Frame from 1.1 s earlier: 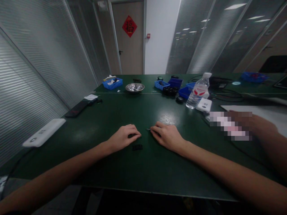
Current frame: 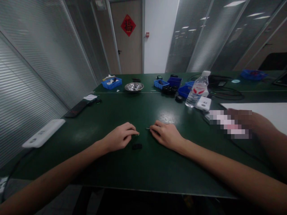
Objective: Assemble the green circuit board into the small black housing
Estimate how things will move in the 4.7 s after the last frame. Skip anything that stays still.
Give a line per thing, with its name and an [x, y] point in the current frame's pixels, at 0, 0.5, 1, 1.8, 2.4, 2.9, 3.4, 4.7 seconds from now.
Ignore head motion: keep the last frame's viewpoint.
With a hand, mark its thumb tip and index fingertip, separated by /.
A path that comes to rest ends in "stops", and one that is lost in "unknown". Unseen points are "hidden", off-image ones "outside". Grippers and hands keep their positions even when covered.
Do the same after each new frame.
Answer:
small black housing: [137, 146] [137, 146] [134, 144] [136, 142] [133, 138] [104, 113] [97, 112] [97, 111]
left hand: [132, 136]/[140, 135] [139, 150]/[142, 143] [136, 148]/[142, 143] [140, 143]/[142, 143] [136, 140]/[139, 138] [105, 113]/[106, 113] [99, 110]/[98, 109] [98, 110]/[97, 109]

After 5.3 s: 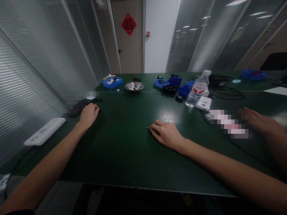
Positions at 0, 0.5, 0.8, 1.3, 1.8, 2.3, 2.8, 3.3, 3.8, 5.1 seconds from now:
small black housing: hidden hidden hidden hidden hidden hidden [118, 115] [138, 134] [137, 132] [139, 132]
right hand: [152, 131]/[150, 129] [152, 131]/[150, 129] [152, 131]/[150, 129] [152, 130]/[150, 128] [152, 131]/[150, 129] [152, 131]/[151, 129] [152, 130]/[151, 128] [152, 131]/[151, 129] [151, 134]/[150, 133] [149, 136]/[148, 133]

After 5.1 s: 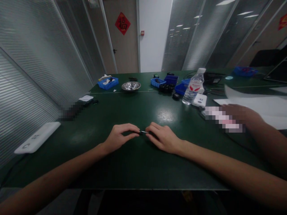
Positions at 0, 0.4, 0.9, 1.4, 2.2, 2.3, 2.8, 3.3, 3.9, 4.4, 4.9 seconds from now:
green-handled screwdriver: [148, 133] [149, 134] [149, 138] [150, 132] [150, 129] [150, 129] [150, 129] [151, 127] [155, 121] stops
small black housing: [138, 133] [140, 134] [140, 137] [137, 137] [135, 138] [135, 138] [135, 138] [135, 138] [134, 137] [137, 137] [144, 131]
small green circuit board: [141, 133] [142, 133] [143, 137] hidden hidden hidden hidden [146, 130] [146, 130] [146, 130] hidden
left hand: [137, 137]/[141, 132] [138, 137]/[140, 133] [140, 139]/[144, 136] [141, 141]/[145, 134] [138, 133]/[143, 130] [138, 134]/[145, 129] [137, 131]/[143, 126] [136, 130]/[142, 128] [137, 140]/[137, 138] [141, 142]/[142, 136] [146, 134]/[147, 132]
right hand: [148, 136]/[146, 134] [148, 137]/[146, 136] [147, 139]/[145, 137] [149, 134]/[145, 131] [151, 130]/[147, 127] [150, 131]/[146, 127] [147, 132]/[145, 129] [147, 129]/[146, 128] [151, 123]/[149, 123] stops

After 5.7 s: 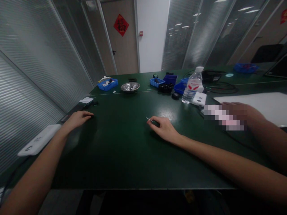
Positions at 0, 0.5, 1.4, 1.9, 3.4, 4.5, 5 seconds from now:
small black housing: [106, 120] [90, 116] [90, 116] hidden hidden hidden hidden

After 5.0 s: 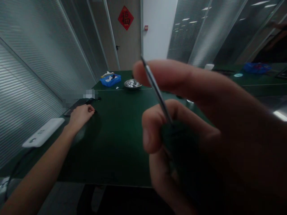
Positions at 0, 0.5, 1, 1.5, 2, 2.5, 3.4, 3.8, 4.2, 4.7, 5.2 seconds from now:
green-handled screwdriver: hidden hidden [162, 135] [156, 131] [156, 131] [156, 132] [157, 135] [157, 135] [157, 135] [158, 133] [159, 132]
small black housing: hidden [107, 114] [141, 134] [140, 132] [139, 132] [140, 133] [142, 135] [142, 136] [143, 137] [143, 136] [142, 134]

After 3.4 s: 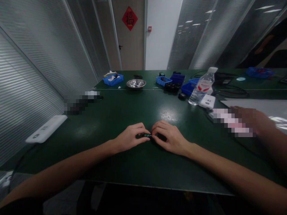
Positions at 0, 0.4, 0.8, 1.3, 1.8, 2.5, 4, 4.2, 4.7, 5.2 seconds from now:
left hand: [149, 140]/[152, 136] [150, 141]/[152, 139] [149, 141]/[153, 138] [149, 140]/[153, 137] [149, 137]/[154, 133] [148, 138]/[153, 132] [152, 140]/[156, 135] [152, 139]/[156, 134] [151, 138]/[156, 133] [149, 133]/[154, 133]
right hand: [155, 137]/[154, 138] [154, 138]/[154, 138] [155, 137]/[154, 138] [155, 133]/[155, 135] [155, 131]/[153, 131] [155, 133]/[153, 132] [154, 133]/[153, 133] [155, 133]/[154, 132] [156, 132]/[155, 131] [156, 131]/[155, 130]

